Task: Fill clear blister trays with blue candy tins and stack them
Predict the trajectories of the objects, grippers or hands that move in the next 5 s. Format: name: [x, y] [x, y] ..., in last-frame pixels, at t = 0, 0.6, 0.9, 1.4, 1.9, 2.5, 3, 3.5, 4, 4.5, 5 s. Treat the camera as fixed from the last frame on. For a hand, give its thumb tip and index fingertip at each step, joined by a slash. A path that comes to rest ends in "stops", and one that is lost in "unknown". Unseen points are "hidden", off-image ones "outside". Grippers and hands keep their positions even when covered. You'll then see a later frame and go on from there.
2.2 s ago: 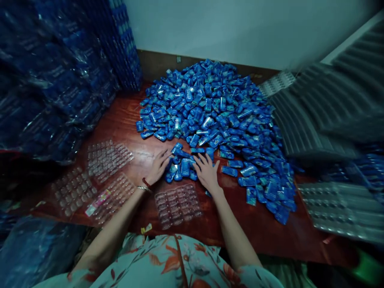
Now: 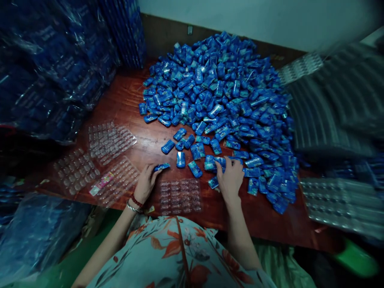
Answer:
clear blister tray: [180, 196] [180, 196] [180, 196] [180, 196] [180, 196] [180, 196] [180, 196] [180, 196] [178, 184] [181, 186] [181, 186]
blue candy tin: [162, 167] [173, 182] [175, 182] hidden hidden [177, 169] stops
blue candy tin: [195, 169] [192, 169] [187, 183] [184, 185] [185, 179] [187, 171] stops
blue candy tin: [167, 146] [167, 146] [167, 146] [167, 146] [167, 146] [167, 146] [157, 152] [171, 176] [174, 175] [178, 173] [178, 173]
blue candy tin: hidden hidden hidden hidden hidden hidden [201, 156] [188, 179] stops
left hand: [159, 170]/[160, 166] [169, 186]/[174, 181] [167, 187]/[176, 183] [168, 187]/[175, 182] [170, 184]/[176, 180] [171, 161]/[170, 153] [155, 156]/[157, 154] [167, 179]/[173, 172] [173, 183]/[177, 181] [175, 157]/[173, 156] [166, 148]/[165, 145]
right hand: [217, 162]/[220, 159] [194, 175]/[195, 166] [190, 187]/[190, 178] [189, 189]/[186, 180] [185, 183]/[180, 181] [186, 157]/[187, 161] [199, 162]/[199, 156] [193, 182]/[188, 175] [185, 182]/[181, 180] [196, 169]/[196, 168] [200, 159]/[202, 151]

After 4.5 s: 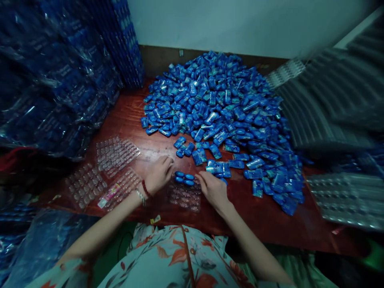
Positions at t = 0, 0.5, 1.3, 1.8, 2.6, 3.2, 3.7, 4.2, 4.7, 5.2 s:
clear blister tray: [185, 192] [185, 192] [186, 189] [182, 186] [182, 186] [181, 178] [176, 173] [174, 187] stops
blue candy tin: hidden [170, 153] [169, 168] [169, 180] stops
blue candy tin: hidden [203, 158] [189, 172] [179, 181] stops
blue candy tin: hidden hidden hidden hidden [158, 166] [172, 179] [171, 182] [169, 186] [167, 189] [167, 189]
blue candy tin: hidden hidden hidden [212, 164] [188, 200] [184, 185] [181, 187] [178, 189] stops
left hand: [177, 165]/[175, 164] [168, 157]/[167, 154] [178, 196]/[182, 193] [181, 167]/[182, 164] [156, 172]/[158, 169] [165, 186]/[175, 178] [161, 186]/[171, 181] [172, 172]/[172, 159] [169, 160]/[171, 147] [199, 118]/[198, 111]
right hand: [198, 174]/[198, 174] [202, 164]/[203, 157] [191, 193]/[187, 192] [206, 168]/[205, 163] [190, 202]/[187, 196] [192, 187]/[185, 183] [175, 187]/[173, 183] [282, 159]/[292, 156] [218, 133]/[224, 126] [198, 115]/[199, 117]

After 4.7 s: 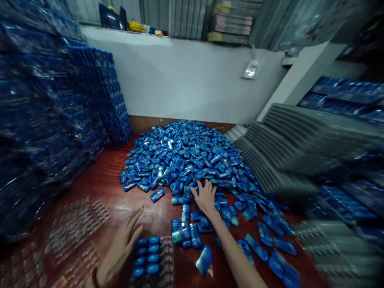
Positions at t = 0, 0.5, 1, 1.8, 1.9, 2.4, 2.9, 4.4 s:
clear blister tray: [151, 262] [151, 262] [151, 262] [151, 262] [151, 262] [151, 262] [143, 265] [141, 268]
blue candy tin: hidden hidden hidden [133, 230] [125, 232] outside [128, 285] [128, 283]
blue candy tin: hidden hidden hidden hidden [172, 226] outside [143, 286] [144, 282]
left hand: [141, 225]/[145, 207] [176, 170]/[175, 163] [152, 207]/[157, 199] [132, 231]/[138, 223] [125, 235]/[129, 226] outside outside [99, 268]/[95, 260]
right hand: [193, 185]/[199, 177] [174, 167]/[177, 168] [177, 213]/[174, 204] [172, 228]/[164, 226] [175, 233]/[169, 226] outside outside [174, 258]/[172, 248]

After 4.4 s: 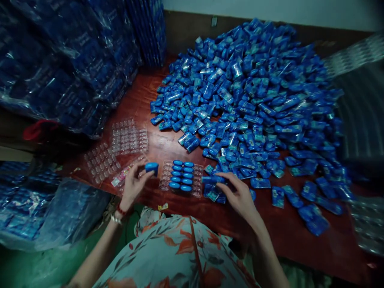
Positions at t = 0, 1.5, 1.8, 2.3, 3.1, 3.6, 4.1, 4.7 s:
blue candy tin: [151, 167] [174, 192] stops
blue candy tin: [211, 180] [186, 195] stops
blue candy tin: hidden [188, 140] [191, 141] [179, 140] [161, 161] [169, 162] stops
blue candy tin: hidden hidden [199, 154] [218, 162] [215, 173] [205, 179] [209, 174] [202, 184]
left hand: [154, 170]/[149, 165] [180, 148]/[181, 146] [188, 145]/[192, 140] [174, 142]/[176, 140] [161, 165]/[160, 155] [161, 165]/[169, 159] [162, 161]/[169, 163] [160, 161]/[166, 163]
right hand: [215, 182]/[213, 174] [203, 150]/[196, 143] [204, 152]/[199, 148] [216, 164]/[216, 160] [216, 175]/[216, 168] [203, 185]/[204, 176] [213, 179]/[212, 173] [204, 187]/[204, 188]

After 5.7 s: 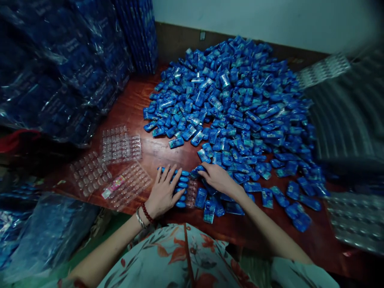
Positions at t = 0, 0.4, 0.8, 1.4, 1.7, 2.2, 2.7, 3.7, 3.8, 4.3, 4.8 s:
clear blister tray: [180, 190] [181, 189] [181, 189] [180, 190] [180, 190] [180, 190] [180, 190] [180, 180] [182, 178] stops
blue candy tin: [199, 170] [195, 176] [197, 176] [205, 181] stops
blue candy tin: hidden hidden hidden [176, 143] [177, 141] [167, 149] [144, 163] hidden hidden [171, 166] [171, 166]
blue candy tin: hidden hidden hidden hidden [200, 154] [202, 158] [202, 184] [197, 172] [200, 169] stops
blue candy tin: hidden hidden hidden hidden hidden hidden hidden hidden hidden [215, 212] [225, 200]
left hand: [184, 189]/[182, 169] [184, 189]/[183, 169] [184, 188]/[183, 169] [178, 164]/[178, 152] [177, 142]/[172, 138] [167, 151]/[166, 146] [144, 166]/[142, 162] [162, 171]/[171, 165] [165, 167]/[171, 158] [204, 200]/[212, 191] [195, 218]/[197, 210]
right hand: [200, 171]/[200, 170] [202, 179]/[198, 170] [197, 180]/[203, 179] [202, 166]/[205, 166] [200, 158]/[206, 152] [205, 163]/[205, 158] [210, 190]/[205, 182] [203, 176]/[197, 167] [212, 178]/[208, 169] [213, 213]/[212, 202] [222, 202]/[219, 195]

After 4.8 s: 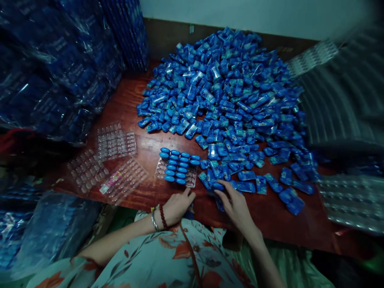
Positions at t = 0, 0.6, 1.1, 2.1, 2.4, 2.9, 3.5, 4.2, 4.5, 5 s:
blue candy tin: [190, 206] [156, 163] [158, 163] [163, 163] stops
blue candy tin: [217, 187] [193, 169] [193, 167] [194, 164] stops
blue candy tin: hidden hidden hidden [187, 121] [172, 129] [137, 168] [150, 168] [162, 168] stops
blue candy tin: hidden hidden hidden [203, 140] [216, 167] [196, 172] stops
blue candy tin: hidden hidden hidden hidden hidden hidden hidden [172, 126] [177, 126] [144, 143]
blue candy tin: hidden hidden hidden hidden hidden hidden hidden hidden [190, 126] [202, 180]
left hand: [191, 207]/[193, 200] [151, 166]/[156, 162] [157, 171]/[165, 166] [185, 134]/[187, 123] [170, 138]/[170, 125] [137, 170]/[137, 160] [156, 175]/[164, 168] [162, 145]/[170, 142] [173, 132]/[180, 125] [148, 145]/[143, 141]
right hand: [215, 190]/[212, 183] [202, 173]/[193, 167] [198, 170]/[192, 167] [200, 146]/[202, 140] [218, 168]/[215, 164] [203, 176]/[195, 169] [201, 175]/[192, 170] [201, 147]/[193, 144] [191, 136]/[184, 135] [213, 183]/[206, 177]

